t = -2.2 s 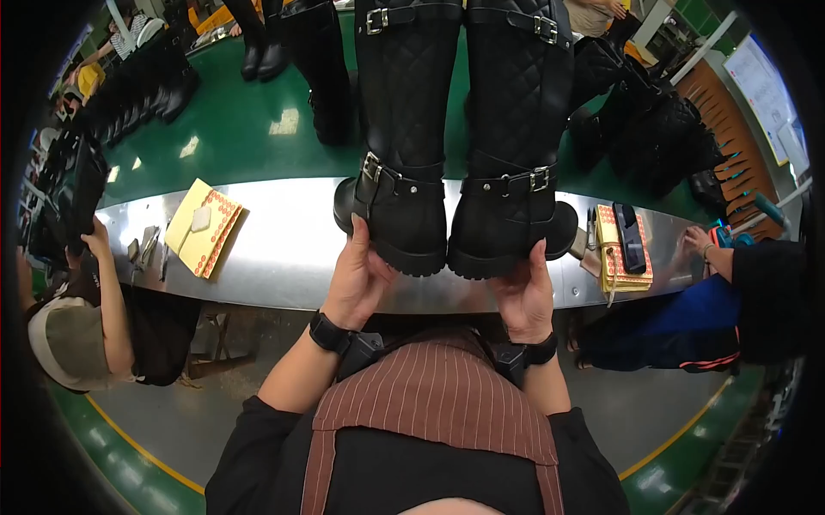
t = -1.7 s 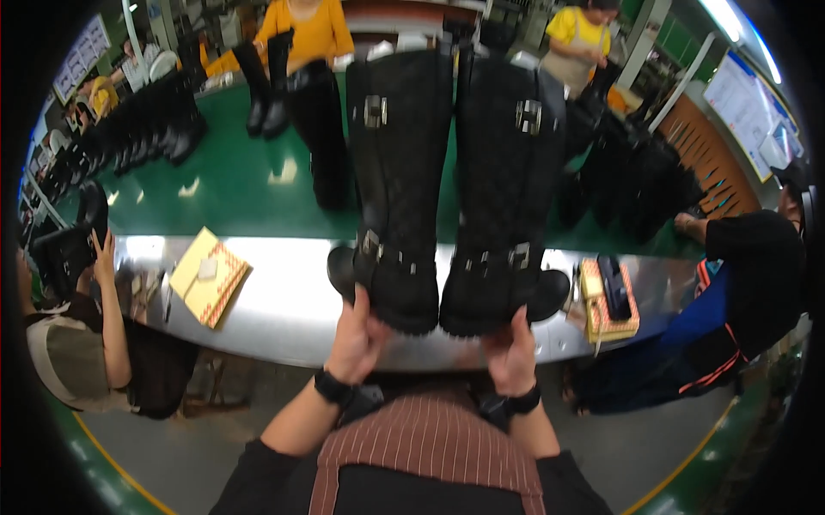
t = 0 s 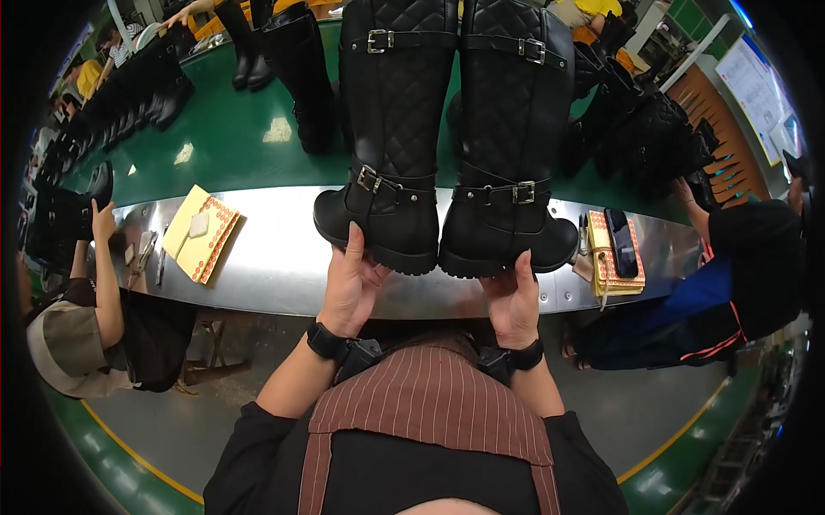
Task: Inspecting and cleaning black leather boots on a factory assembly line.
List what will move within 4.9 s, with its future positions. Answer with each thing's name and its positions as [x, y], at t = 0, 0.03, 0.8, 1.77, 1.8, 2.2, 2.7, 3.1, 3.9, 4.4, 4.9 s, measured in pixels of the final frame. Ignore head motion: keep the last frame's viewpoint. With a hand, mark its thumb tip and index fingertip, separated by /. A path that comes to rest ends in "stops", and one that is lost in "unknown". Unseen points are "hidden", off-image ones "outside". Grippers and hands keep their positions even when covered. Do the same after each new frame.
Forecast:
black quilted buckle boot: [391, 142] [391, 142] [393, 135] [544, 248] [545, 243] [549, 212] [548, 181] [533, 160] [454, 186] [471, 151] [465, 150]
black quilted buckle boot: [509, 142] [509, 142] [525, 149] [591, 328] [589, 325] [583, 261] [573, 231] [562, 216] [537, 185] [530, 180] [532, 173]
left hand: [351, 224]/[365, 210] [351, 223]/[365, 210] [353, 235]/[363, 209] [415, 238]/[449, 234] [417, 238]/[451, 236] [401, 225]/[423, 232] [413, 241]/[413, 195] [428, 256]/[403, 189] [441, 279]/[466, 236] [434, 234]/[460, 206] [454, 250]/[458, 203]
right hand: [528, 254]/[507, 234] [528, 253]/[507, 233] [519, 268]/[510, 233] [536, 216]/[512, 199] [537, 218]/[512, 201] [521, 263]/[529, 230] [524, 256]/[548, 222] [535, 226]/[550, 199] [468, 295]/[504, 238] [442, 283]/[488, 231] [446, 283]/[492, 232]

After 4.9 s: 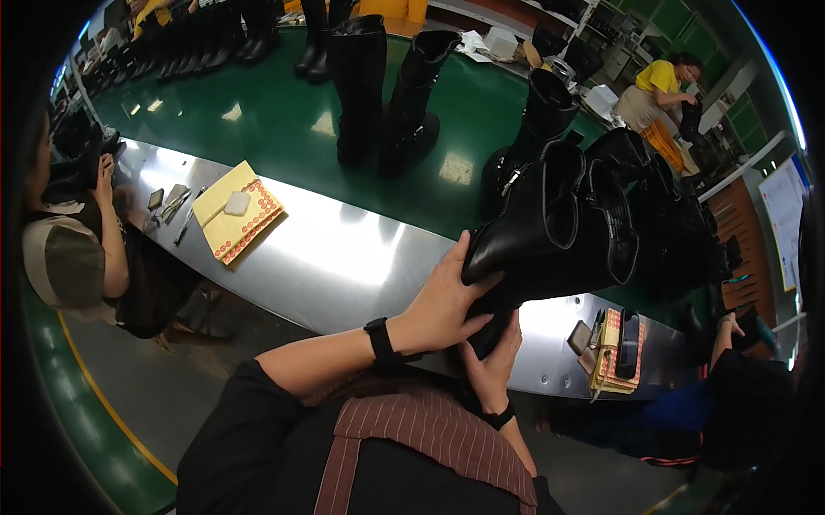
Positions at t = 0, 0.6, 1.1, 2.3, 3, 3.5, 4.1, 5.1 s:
black quilted buckle boot: [522, 225] [489, 215] [481, 235] [481, 235] [482, 206] [490, 216] [409, 62] [435, 55]
black quilted buckle boot: [574, 264] [545, 262] [543, 264] [527, 268] [543, 249] [532, 243] [445, 72] [463, 63]
tall black leather boot: [358, 90] [358, 90] [358, 90] [290, 76] hidden hidden hidden hidden
tall black leather boot: [415, 100] [415, 100] [415, 100] [322, 72] hidden hidden hidden hidden
left hand: [482, 316]/[501, 275] [451, 299]/[468, 279] [394, 150]/[358, 119] [331, 129]/[307, 121] [467, 319]/[473, 259] [482, 279]/[482, 256] [427, 94]/[417, 91] [441, 124]/[432, 114]
right hand: [462, 341]/[520, 308] [458, 351]/[499, 310] [458, 353]/[497, 315] [467, 348]/[504, 311] [435, 359]/[489, 312] [456, 350]/[481, 310] [471, 352]/[480, 343] [458, 366]/[465, 363]

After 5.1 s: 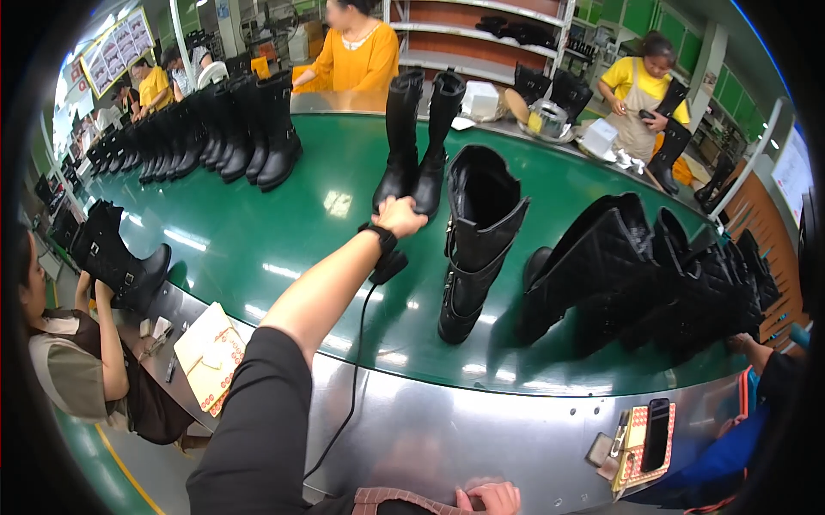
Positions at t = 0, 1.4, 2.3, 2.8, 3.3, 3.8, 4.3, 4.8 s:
black quilted buckle boot: [401, 142] [379, 140] stops
black quilted buckle boot: [437, 142] [456, 107] stops
black quilted zip boot: [477, 245] [477, 245] [477, 245] [477, 245] [477, 245] [477, 245] [477, 245] [487, 217]
left hand: [424, 223]/[414, 210] [414, 423]/[418, 423] [413, 411]/[420, 414] [396, 412]/[401, 413] [394, 409]/[398, 410] [393, 407]/[397, 409] [404, 354]/[414, 322] [526, 295]/[484, 238]
right hand: [464, 496]/[470, 494] [470, 484]/[476, 475] [469, 494]/[469, 485] [483, 490]/[490, 491] [494, 479]/[505, 469] [492, 479]/[503, 470] stops

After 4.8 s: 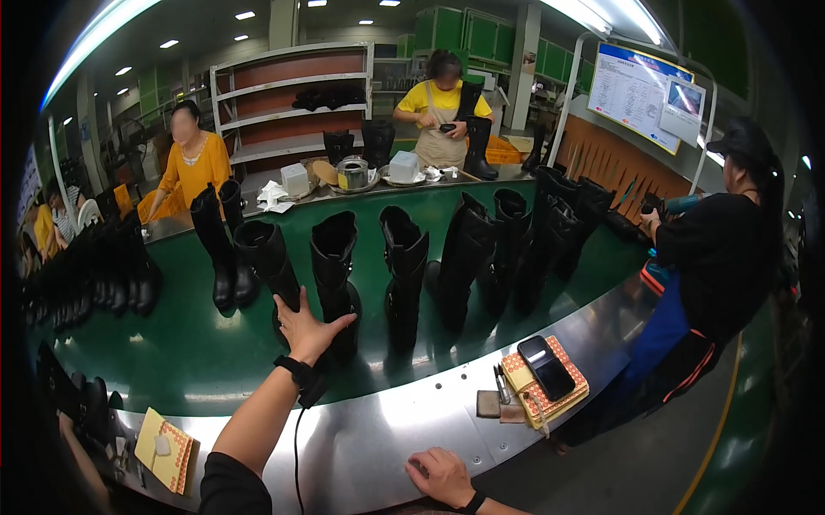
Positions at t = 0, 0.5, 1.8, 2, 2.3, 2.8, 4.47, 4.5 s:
black quilted zip boot: [273, 273] [230, 293] [251, 414] [250, 409] [250, 409] [250, 409] [232, 403] [231, 403]
black quilted zip boot: [335, 273] [279, 308] [416, 375] [454, 381] [453, 384] [438, 391] [423, 398] [423, 398]
left hand: [348, 316]/[303, 290] [279, 321]/[271, 322] [289, 483]/[296, 468] [281, 498]/[287, 480] [77, 420]/[79, 412] [180, 469]/[141, 436] [296, 476]/[284, 453] [298, 477]/[287, 455]
right hand: [409, 466]/[415, 462] [410, 465]/[416, 463] [426, 424]/[437, 408] [426, 429]/[441, 409] [430, 427]/[437, 416] [433, 427]/[440, 409] [301, 456]/[314, 466] [300, 456]/[313, 471]

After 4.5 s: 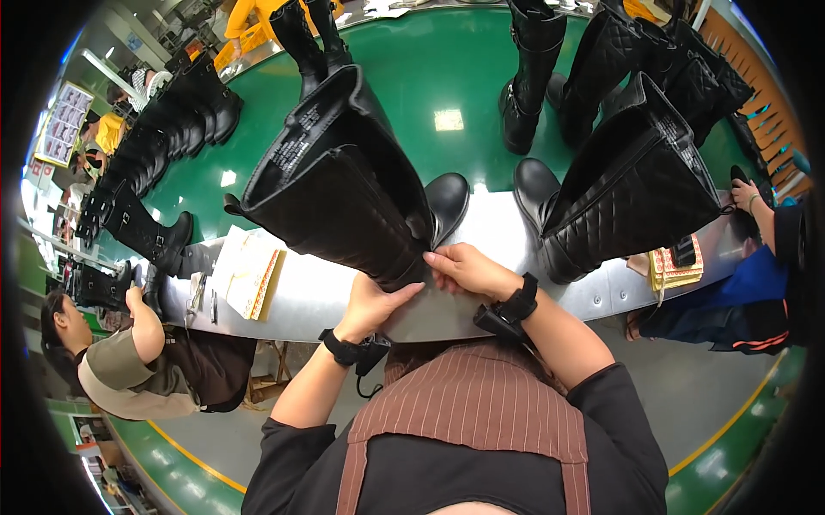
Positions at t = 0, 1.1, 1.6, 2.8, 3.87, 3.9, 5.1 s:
black quilted zip boot: [351, 193] [362, 198] [366, 200] [314, 210] [312, 200] stops
black quilted zip boot: [619, 188] [619, 188] [614, 189] [628, 193] [624, 212] [624, 212] [625, 234]
left hand: [418, 285]/[410, 255] [412, 291]/[400, 263] [410, 282]/[396, 257] [365, 277]/[348, 263] [585, 195]/[581, 159] [583, 196]/[580, 160] [572, 216]/[594, 177]
right hand: [424, 259]/[433, 278] [662, 253]/[719, 212] [632, 206]/[667, 204] [633, 236]/[657, 220] [667, 293]/[682, 277] [673, 289]/[685, 275] [675, 201]/[693, 217]

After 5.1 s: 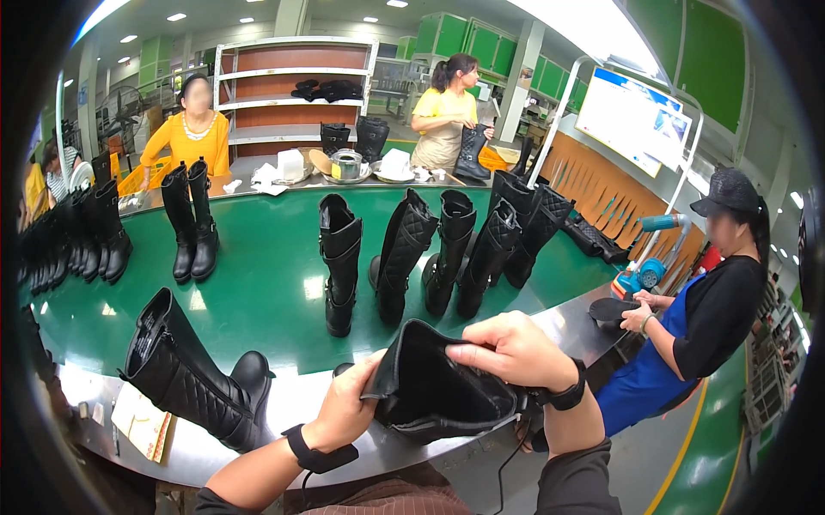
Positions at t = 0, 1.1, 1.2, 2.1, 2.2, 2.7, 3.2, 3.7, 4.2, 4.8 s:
black quilted zip boot: [432, 386] [412, 366] [416, 364] [426, 358] [431, 356] [419, 357] [421, 363] [424, 360] stops
left hand: [382, 383]/[393, 352] [370, 408]/[355, 390] [370, 409]/[355, 396] [373, 412]/[368, 428] [375, 406]/[367, 422] [382, 365]/[370, 391] [383, 360]/[394, 322] [399, 356]/[398, 305] [402, 369]/[393, 376] [390, 338]/[393, 374]
right hand: [453, 355]/[482, 358] [384, 439]/[398, 407] [385, 438]/[398, 409] [389, 438]/[397, 411] [390, 435]/[397, 412] [391, 435]/[399, 413] [386, 435]/[393, 414] stops

